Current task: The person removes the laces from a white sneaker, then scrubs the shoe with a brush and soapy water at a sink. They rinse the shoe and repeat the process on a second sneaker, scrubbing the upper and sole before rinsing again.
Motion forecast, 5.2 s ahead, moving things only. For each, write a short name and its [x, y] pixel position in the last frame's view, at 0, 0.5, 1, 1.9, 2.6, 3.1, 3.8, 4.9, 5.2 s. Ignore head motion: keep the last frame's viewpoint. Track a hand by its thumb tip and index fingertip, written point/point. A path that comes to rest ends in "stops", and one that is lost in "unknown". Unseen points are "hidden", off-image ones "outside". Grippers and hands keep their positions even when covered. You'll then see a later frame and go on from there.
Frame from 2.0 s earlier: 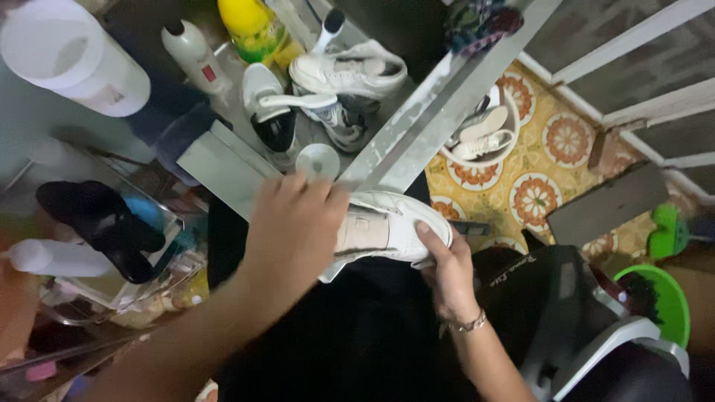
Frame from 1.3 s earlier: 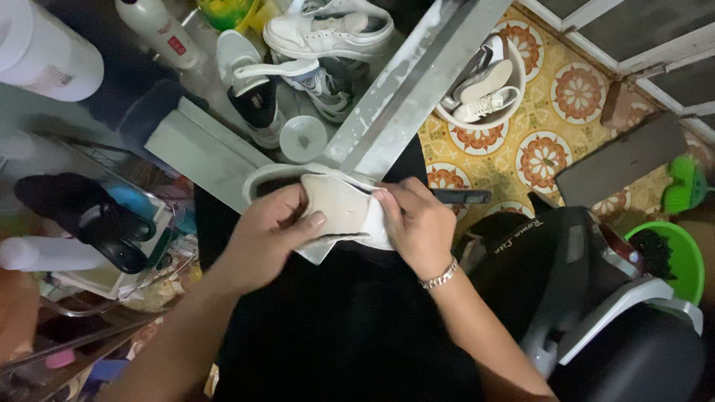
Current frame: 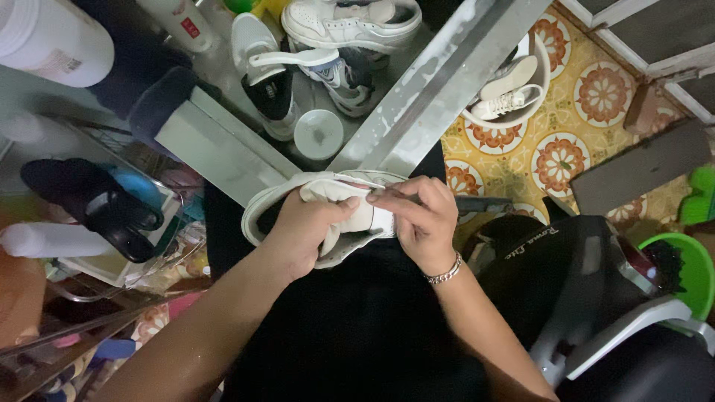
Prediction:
white leather sneaker with beige tongue: [333, 214] [334, 213] [336, 212] [335, 211] [343, 146] [321, 120] [315, 53] stops
white shoelace: [374, 204] [377, 203] [379, 202] [394, 204] [459, 248] [418, 252] [402, 244] [230, 165] [251, 156]
left hand: [356, 201]/[363, 187] [361, 200]/[364, 189] [354, 195]/[362, 185] [350, 196]/[358, 185] [336, 132]/[340, 116] [300, 100]/[310, 88] [382, 212]/[375, 236] [170, 130]/[235, 95] [212, 143]/[263, 116]
right hand: [394, 205]/[375, 201] [396, 201]/[377, 199] [386, 219]/[368, 203] [406, 206]/[402, 201] [456, 248]/[452, 238] [406, 252]/[397, 247] [675, 190]/[696, 206] [241, 213]/[223, 185] [238, 166]/[250, 109]

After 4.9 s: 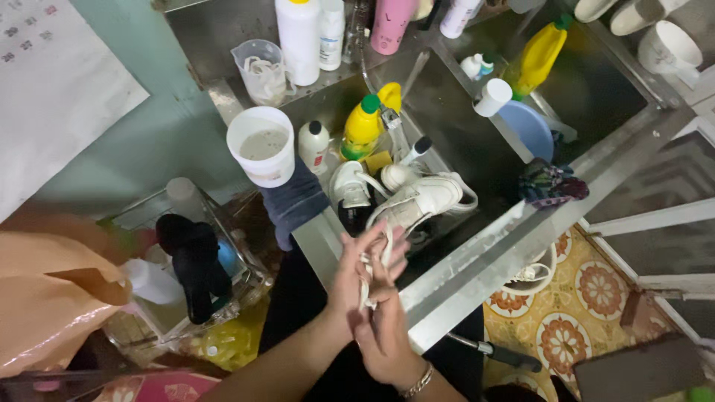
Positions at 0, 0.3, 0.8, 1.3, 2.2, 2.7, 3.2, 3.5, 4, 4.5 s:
white shoelace: [373, 268] [387, 266] [326, 159] [266, 53] [268, 75] stops
thin black stick: hidden hidden hidden hidden hidden hidden hidden [429, 83] [425, 31] [280, 36]
left hand: [345, 234]/[389, 223] [364, 249]/[394, 238] [365, 238]/[390, 230] [259, 56]/[264, 40] [343, 207]/[342, 193] [332, 258]/[332, 253] unknown
right hand: [367, 306]/[371, 282] [380, 271]/[396, 235] [355, 267]/[363, 231] [441, 265]/[455, 236] [412, 142]/[410, 139] [399, 136]/[407, 127] [414, 106]/[420, 104] [438, 79]/[432, 59] [391, 37]/[390, 32] [274, 46]/[279, 48]

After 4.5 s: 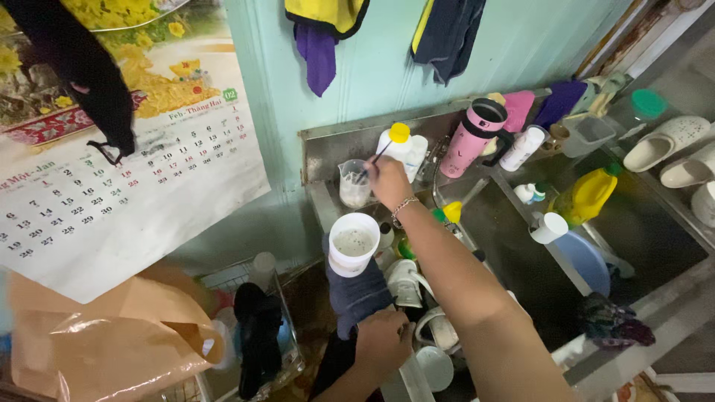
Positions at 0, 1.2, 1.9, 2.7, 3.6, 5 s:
white leather sneaker with beige tongue: [444, 329] [444, 329] [460, 315] [513, 285] [504, 258] [495, 241]
white leather sneaker with brown sole: [462, 280] [462, 280] [462, 280] [462, 280] [485, 276] [514, 279]
thin black stick: [375, 160] [401, 161] hidden hidden hidden hidden
grey running shoe with black tread: hidden hidden hidden [477, 317] [477, 317] [506, 290]
left hand: [413, 329]/[404, 332] [410, 322]/[400, 327] [411, 324]/[402, 325] [444, 330]/[441, 323] [433, 308]/[423, 299] [439, 196]/[433, 166]
right hand: [369, 167]/[372, 168] [396, 165]/[392, 163] [464, 308]/[476, 293] [560, 290]/[564, 296] [504, 294]/[515, 284] [535, 299]/[509, 288]

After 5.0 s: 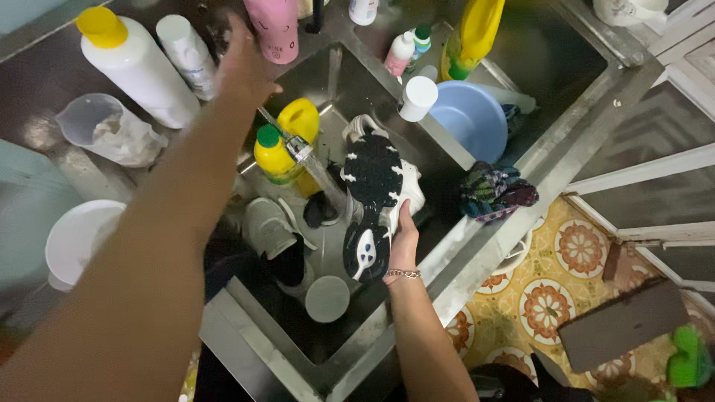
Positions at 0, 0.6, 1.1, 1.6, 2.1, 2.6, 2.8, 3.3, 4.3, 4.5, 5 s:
white scrub brush with blue bristles: hidden hidden hidden [335, 195] [359, 229] [121, 212] [137, 206] [187, 187] [360, 326] [324, 347] [309, 360]
grey running shoe with black tread: [371, 203] [309, 225] [197, 323] [199, 354] outside outside outside outside [319, 383] [314, 397] [315, 384]
left hand: [274, 93]/[248, 46] [293, 210]/[276, 162] [181, 325]/[152, 279] [210, 344]/[185, 301] [267, 401]/[253, 345] [255, 401]/[234, 336] [255, 399]/[231, 330] [188, 371]/[223, 345] [282, 315]/[321, 312] [284, 316]/[322, 315] [276, 316]/[313, 310]
right hand: [407, 201]/[380, 194] [345, 211]/[335, 193] [317, 231]/[318, 225] [332, 209]/[341, 203] [366, 189]/[366, 159] [113, 219]/[122, 212] [122, 226]/[132, 221] [196, 223]/[181, 192] [338, 366]/[341, 322] [331, 374]/[333, 331] [332, 375]/[333, 366]

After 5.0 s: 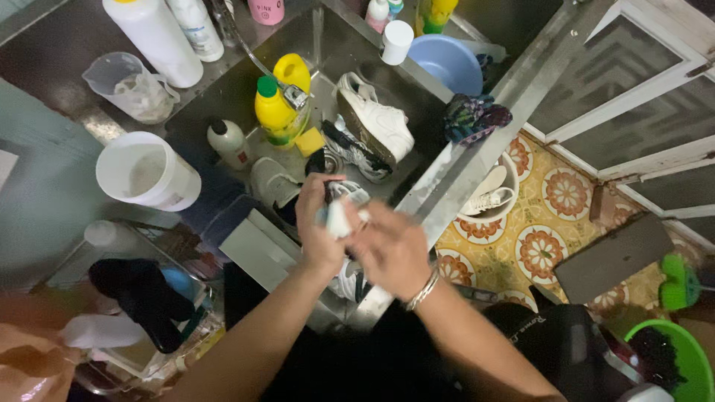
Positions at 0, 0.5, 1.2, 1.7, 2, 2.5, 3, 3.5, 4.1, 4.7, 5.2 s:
white scrub brush with blue bristles: [341, 221] [375, 203] [348, 238] [373, 212] [363, 211] [377, 214] [362, 229] [362, 241] [368, 245] [379, 234] [376, 242]
grey running shoe with black tread: [347, 237] [345, 229] [342, 225] [346, 232] [338, 223] [343, 228] [339, 225] [354, 218] [363, 219] [361, 225] [355, 225]
left hand: [314, 181]/[342, 184] [308, 185]/[331, 181] [301, 184]/[326, 180] [304, 180]/[325, 176] [297, 174]/[316, 172] [335, 190]/[327, 176] [327, 190]/[320, 174] [360, 181]/[344, 151] [377, 184]/[368, 154] [370, 191]/[363, 159] [360, 193]/[350, 158]
right hand: [361, 224]/[362, 218] [366, 228]/[367, 223] [358, 240]/[363, 240] [368, 233]/[370, 214] [363, 232]/[367, 210] [367, 237]/[365, 236] [361, 243]/[358, 238] [370, 249]/[369, 228] [382, 256]/[374, 237] [377, 256]/[372, 242] [379, 265]/[374, 249]

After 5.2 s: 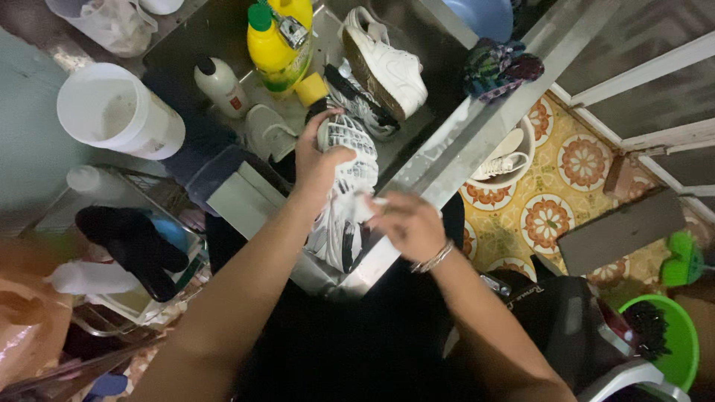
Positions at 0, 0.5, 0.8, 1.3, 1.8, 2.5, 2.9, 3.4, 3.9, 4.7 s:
white scrub brush with blue bristles: [366, 207] [356, 212] [356, 207] [331, 221] [365, 206] [353, 220] [350, 199] [354, 192] [338, 211] [335, 219]
grey running shoe with black tread: [344, 188] [312, 189] [273, 227] [298, 259] [302, 259] [304, 263] [303, 257] [306, 258] [300, 263] [299, 266]
left hand: [350, 152]/[340, 112] [299, 169]/[272, 131] [249, 232]/[186, 225] [298, 289]/[271, 246] [291, 287]/[267, 255] [303, 292]/[276, 257] [304, 295]/[280, 250] [300, 300]/[275, 249] [297, 298]/[276, 254] [297, 302]/[273, 257]
right hand: [369, 230]/[364, 214] [365, 231]/[361, 213] [364, 217]/[365, 193] [350, 229]/[340, 229] [364, 232]/[359, 221] [362, 236]/[364, 235] [353, 229]/[345, 212] [355, 217]/[348, 214] [347, 219]/[338, 206] [355, 221]/[345, 214]

